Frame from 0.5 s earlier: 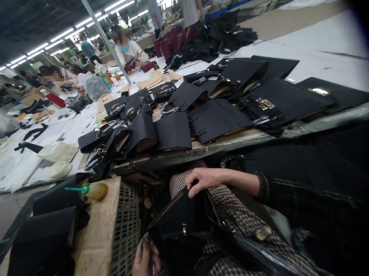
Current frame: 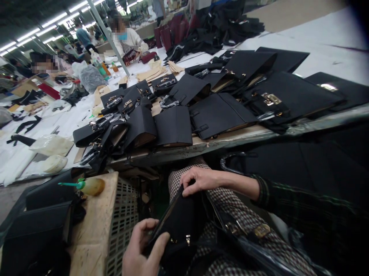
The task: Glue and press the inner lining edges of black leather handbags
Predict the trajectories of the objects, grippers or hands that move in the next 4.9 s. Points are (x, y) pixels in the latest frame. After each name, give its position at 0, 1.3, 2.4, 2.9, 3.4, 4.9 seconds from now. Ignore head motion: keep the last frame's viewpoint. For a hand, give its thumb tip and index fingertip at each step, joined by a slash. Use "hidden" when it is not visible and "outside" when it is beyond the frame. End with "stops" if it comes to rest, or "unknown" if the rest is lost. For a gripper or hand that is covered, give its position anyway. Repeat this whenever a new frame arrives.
black leather handbag with gold hardware: (193, 234) (199, 229) (208, 236) (209, 248) (213, 257) (204, 258)
left hand: (165, 230)/(155, 227) (169, 225)/(159, 223) (176, 223)/(173, 228) (188, 206)/(175, 215) (180, 247)/(179, 235) (162, 266)/(161, 262)
right hand: (184, 197)/(189, 195) (187, 191)/(191, 190) (187, 215)/(183, 207) (183, 223)/(186, 212) (188, 232)/(188, 221) (185, 229)/(185, 216)

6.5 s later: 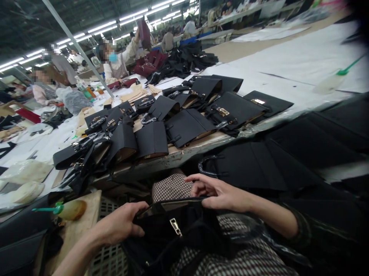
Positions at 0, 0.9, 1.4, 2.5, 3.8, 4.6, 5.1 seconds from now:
black leather handbag with gold hardware: (176, 234) (183, 225) (179, 227) (182, 231) (192, 226) (200, 240) (203, 227)
left hand: (143, 232)/(153, 219) (162, 220)/(158, 219) (161, 209)/(156, 215) (163, 205)/(158, 211) (164, 210)/(166, 209) (166, 211)/(162, 211) (172, 205)/(160, 189)
right hand: (206, 207)/(186, 182) (189, 206)/(184, 200) (186, 208)/(190, 208) (185, 205)/(181, 201) (173, 208)/(168, 208) (169, 221)/(176, 218) (173, 200)/(178, 202)

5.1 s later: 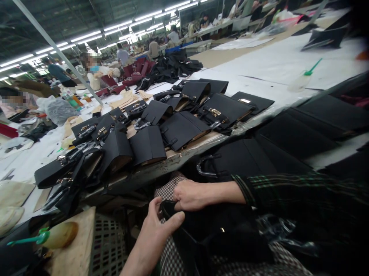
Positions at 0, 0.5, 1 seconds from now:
black leather handbag with gold hardware: (213, 234) (191, 230) (190, 231)
left hand: (178, 213)/(163, 197) (156, 241)/(166, 209) (168, 234)/(168, 216)
right hand: (178, 208)/(183, 209) (177, 202)/(158, 205) (173, 212)/(165, 213)

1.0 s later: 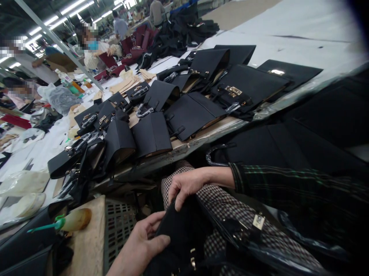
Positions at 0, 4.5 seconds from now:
black leather handbag with gold hardware: (199, 234) (213, 256)
right hand: (179, 213)/(171, 210) (184, 253)/(177, 247)

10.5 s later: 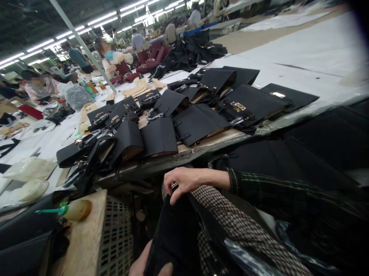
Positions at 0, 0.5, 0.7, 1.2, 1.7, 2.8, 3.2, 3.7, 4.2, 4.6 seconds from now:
black leather handbag with gold hardware: (187, 234) (182, 237) (183, 235) (182, 233) (181, 239) (200, 220) (204, 211) (210, 209) stops
right hand: (173, 206)/(172, 196) (170, 201)/(174, 197) (170, 200)/(174, 197) (171, 199)/(174, 199) (170, 205)/(173, 203) (241, 199)/(210, 177) (237, 197)/(209, 181) (224, 198)/(209, 189) (219, 192)/(210, 193) (219, 189)/(213, 195)

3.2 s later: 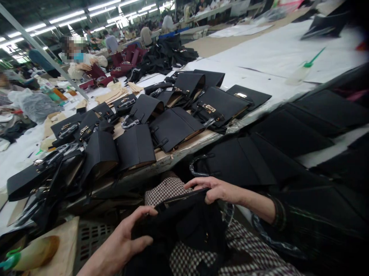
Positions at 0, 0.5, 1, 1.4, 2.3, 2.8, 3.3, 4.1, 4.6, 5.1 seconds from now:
black leather handbag with gold hardware: (182, 226) (187, 223) (188, 220) (187, 221) (193, 233) (188, 230) (182, 231) (185, 239) (186, 250) (183, 261)
left hand: (150, 240)/(157, 211) (169, 205)/(165, 210) (167, 198)/(162, 207) (167, 198)/(163, 206) (172, 205)/(163, 202) (165, 207)/(160, 198) (154, 218)/(155, 214) (154, 213)/(154, 224) (155, 210)/(153, 220) (151, 227)/(143, 241)
right hand: (212, 204)/(186, 190) (199, 209)/(186, 199) (195, 201)/(188, 203) (194, 198)/(191, 205) (183, 210)/(186, 211) (169, 211)/(161, 205) (161, 210)/(157, 210) (159, 214)/(162, 216) (164, 214)/(162, 217) (158, 227)/(161, 220)

